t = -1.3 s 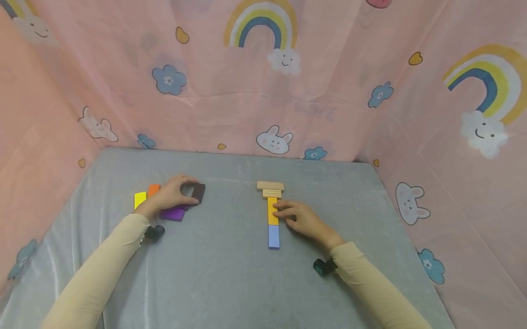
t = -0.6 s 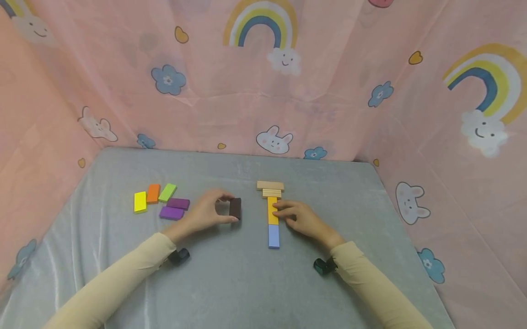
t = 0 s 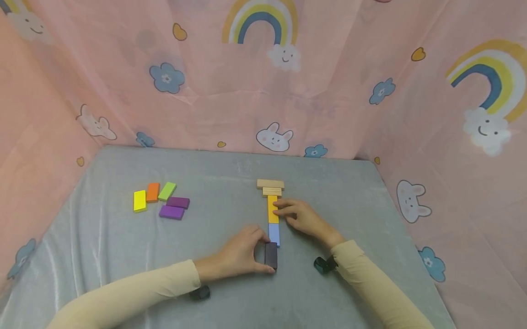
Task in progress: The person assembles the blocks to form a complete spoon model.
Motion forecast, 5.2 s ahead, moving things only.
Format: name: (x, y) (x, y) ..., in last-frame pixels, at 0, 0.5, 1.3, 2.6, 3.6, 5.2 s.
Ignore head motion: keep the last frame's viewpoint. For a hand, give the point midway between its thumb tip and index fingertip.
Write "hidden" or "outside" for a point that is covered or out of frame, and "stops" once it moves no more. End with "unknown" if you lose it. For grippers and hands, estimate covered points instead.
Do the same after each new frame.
left hand: (279, 256) (283, 262) (283, 260) (283, 258) (210, 180) (164, 191)

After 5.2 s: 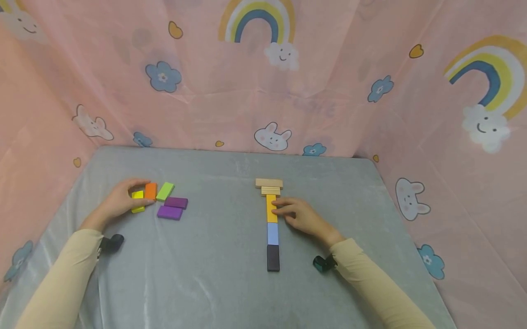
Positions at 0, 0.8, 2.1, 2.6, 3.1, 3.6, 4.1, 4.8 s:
orange block: (151, 191) (170, 178) (245, 168) (253, 167) stops
left hand: (162, 191) (181, 179) (254, 169) (262, 168) stops

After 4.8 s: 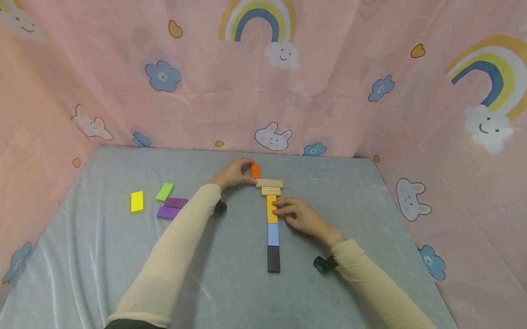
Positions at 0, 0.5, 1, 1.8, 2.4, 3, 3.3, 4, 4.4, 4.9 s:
dark purple block: (175, 203) (175, 203) (175, 203) (175, 203) (175, 203) (176, 203) (175, 203) (177, 202) (183, 195) (203, 185)
left hand: (263, 172) (256, 169) (219, 173) (178, 198) (177, 201) (179, 201) (177, 201) (178, 201) (185, 194) (204, 186)

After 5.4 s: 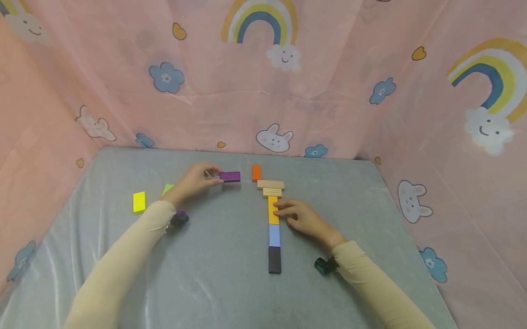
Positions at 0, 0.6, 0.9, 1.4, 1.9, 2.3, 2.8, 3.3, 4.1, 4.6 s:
dark purple block: (230, 176) (257, 172) (266, 172) (270, 174) stops
left hand: (232, 178) (259, 172) (267, 171) (272, 173) (272, 174) (273, 175) (273, 175) (272, 175) (263, 170) (229, 184)

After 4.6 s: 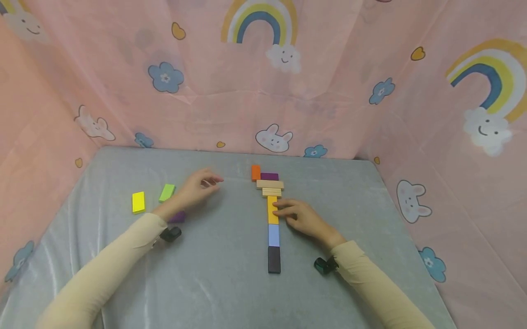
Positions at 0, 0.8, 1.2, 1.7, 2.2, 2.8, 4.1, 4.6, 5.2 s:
bright violet block: (177, 218) (177, 218) (177, 218) (172, 216) (178, 211) (215, 187) (268, 165) stops
left hand: (229, 184) (177, 213) (175, 217) (174, 216) (179, 211) (215, 186) (269, 165) stops

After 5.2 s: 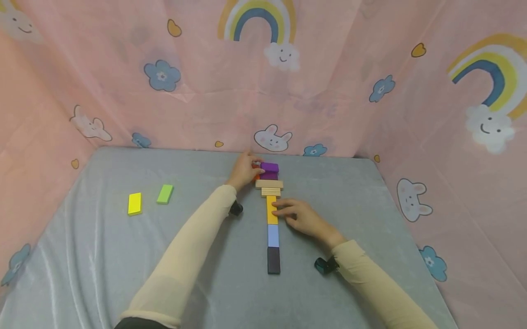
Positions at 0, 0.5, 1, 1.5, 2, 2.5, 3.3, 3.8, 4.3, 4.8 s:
lime green block: (165, 194) (165, 194) (165, 194) (165, 194) (165, 194) (165, 194) (165, 193) (169, 190) (188, 181) (219, 172)
left hand: (271, 166) (271, 167) (270, 167) (262, 163) (227, 173) (178, 190) (173, 194) (177, 191) (196, 183) (226, 175)

